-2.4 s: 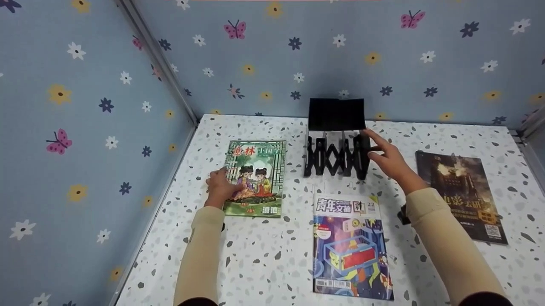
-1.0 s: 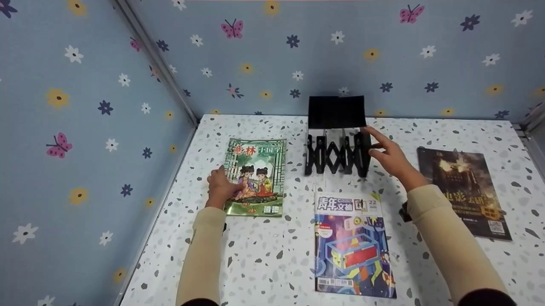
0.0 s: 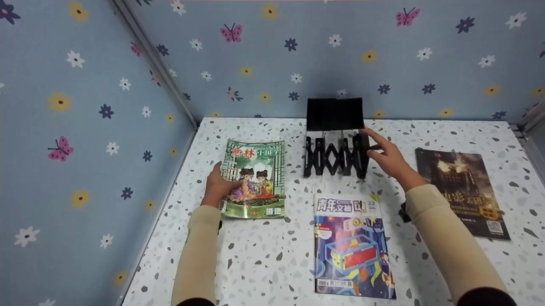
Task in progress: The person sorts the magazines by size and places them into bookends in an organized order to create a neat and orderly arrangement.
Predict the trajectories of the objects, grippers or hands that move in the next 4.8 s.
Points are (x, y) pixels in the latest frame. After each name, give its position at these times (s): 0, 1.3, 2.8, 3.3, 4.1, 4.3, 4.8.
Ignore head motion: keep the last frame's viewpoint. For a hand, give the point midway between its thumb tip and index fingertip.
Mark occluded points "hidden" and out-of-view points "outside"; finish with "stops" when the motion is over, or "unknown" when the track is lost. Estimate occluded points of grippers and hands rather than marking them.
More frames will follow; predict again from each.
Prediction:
green magazine with two cartoon girls: (254, 178) (255, 179) (256, 178) (258, 176) (261, 172) (262, 169) (263, 164)
left hand: (225, 167) (224, 163) (224, 158) (228, 157) (232, 155) stops

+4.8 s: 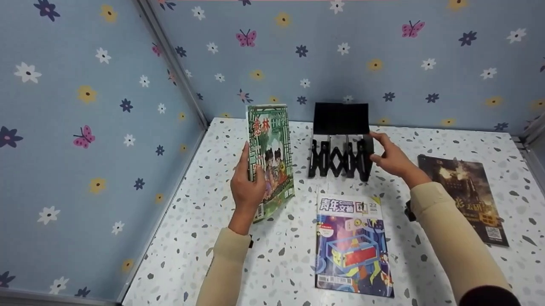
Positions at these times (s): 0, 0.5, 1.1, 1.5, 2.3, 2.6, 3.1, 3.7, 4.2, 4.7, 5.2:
green magazine with two cartoon girls: (272, 160) (282, 155) (294, 144) (305, 127) (313, 100) (314, 100) (324, 102) (313, 99) (321, 104) (329, 107) (331, 112)
left hand: (247, 150) (256, 150) (267, 146) (278, 136) (293, 112) (298, 116) (308, 121) (305, 118) (313, 121) (321, 125) (324, 128)

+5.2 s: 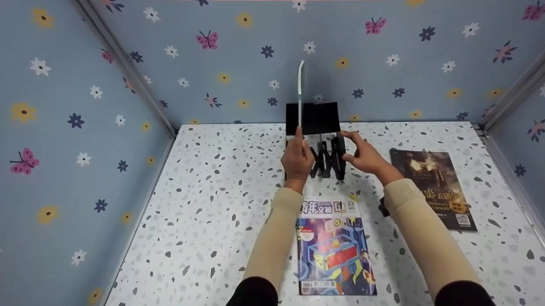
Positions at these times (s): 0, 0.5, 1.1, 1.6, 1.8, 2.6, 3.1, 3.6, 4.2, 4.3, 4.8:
green magazine with two cartoon girls: (301, 115) (307, 115) (307, 117) (308, 118) (309, 118) (306, 121) (311, 123) stops
left hand: (295, 131) (300, 133) (302, 134) (301, 136) (302, 138) (299, 142) (302, 144) (300, 152) (294, 184) (295, 189) (293, 203)

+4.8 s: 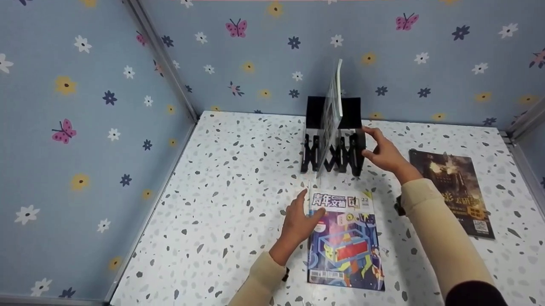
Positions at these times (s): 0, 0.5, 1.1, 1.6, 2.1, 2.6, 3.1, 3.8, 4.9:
left hand: (308, 194) (307, 203) (310, 223) (311, 225) (312, 226) (314, 225) (314, 221) (312, 220) (313, 215)

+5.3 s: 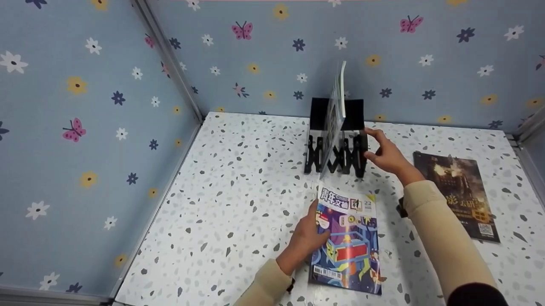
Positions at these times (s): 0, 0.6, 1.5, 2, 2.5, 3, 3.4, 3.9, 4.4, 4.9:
purple magazine with colorful illustration: (347, 239) (347, 235) (343, 224) (343, 217) (342, 209) (342, 198) (343, 192) (339, 183) (339, 174) (343, 163)
left hand: (317, 209) (320, 206) (325, 199) (327, 196) (326, 191) (329, 184) (333, 182) (332, 178) (332, 169) (336, 162)

